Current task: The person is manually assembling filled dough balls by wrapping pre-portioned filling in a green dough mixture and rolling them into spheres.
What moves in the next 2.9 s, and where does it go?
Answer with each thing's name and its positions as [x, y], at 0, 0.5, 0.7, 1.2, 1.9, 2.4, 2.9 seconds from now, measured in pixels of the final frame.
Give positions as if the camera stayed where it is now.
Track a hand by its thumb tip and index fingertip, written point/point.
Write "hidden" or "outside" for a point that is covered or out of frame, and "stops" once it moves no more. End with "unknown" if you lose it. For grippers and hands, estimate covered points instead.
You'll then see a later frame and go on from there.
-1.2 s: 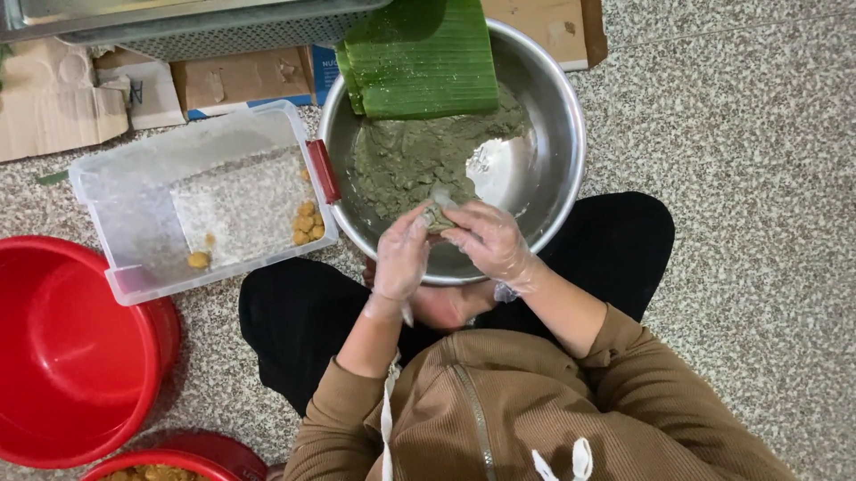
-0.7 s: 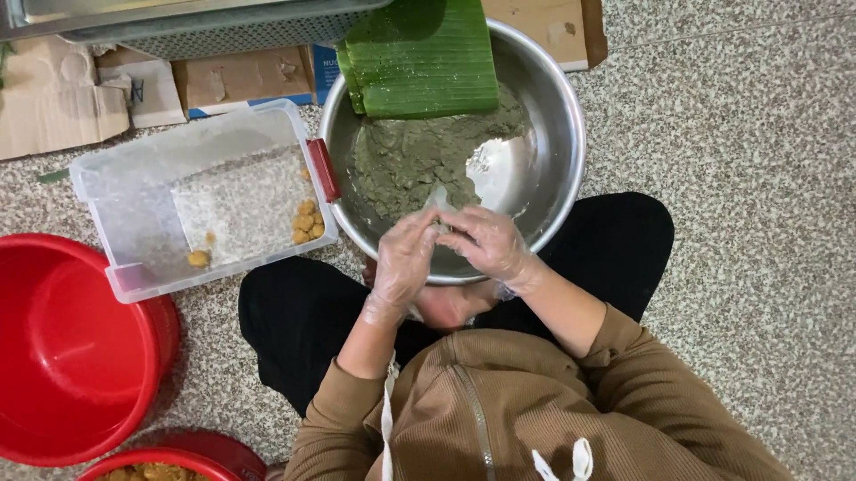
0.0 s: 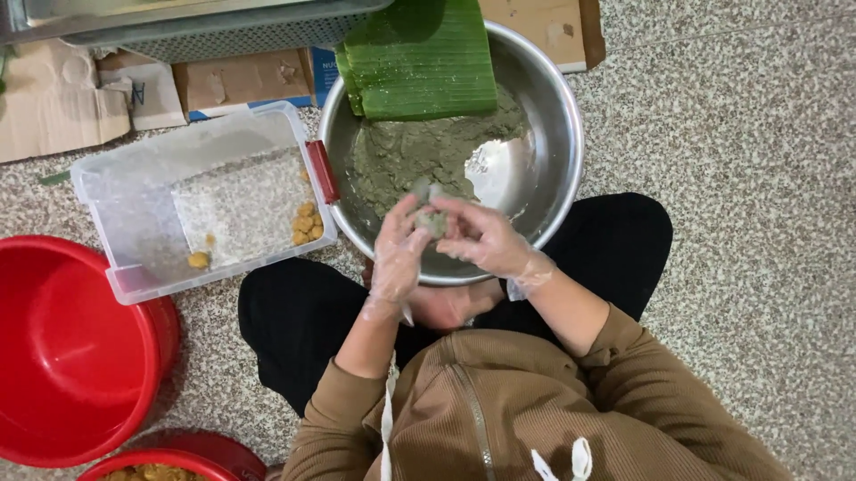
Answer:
left hand: [432, 224]/[422, 193] [435, 236]/[438, 209] [433, 233]/[434, 209] [435, 232]/[429, 207] [426, 220]/[437, 224] [367, 222]/[415, 190] [372, 256]/[401, 185]
right hand: [438, 240]/[434, 197] [436, 240]/[439, 210] [439, 239]/[441, 211] [443, 233]/[444, 220] [451, 208]/[442, 187] [379, 243]/[380, 166] [362, 274]/[353, 192]

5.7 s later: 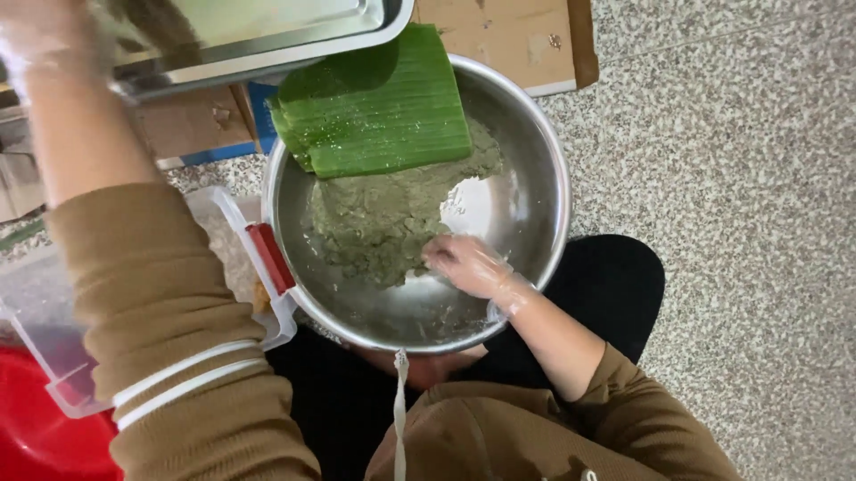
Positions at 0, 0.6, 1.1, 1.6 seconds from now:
right hand: [425, 259]/[424, 256] [426, 257]/[424, 253] [427, 281]/[445, 219] [439, 263]/[443, 233]

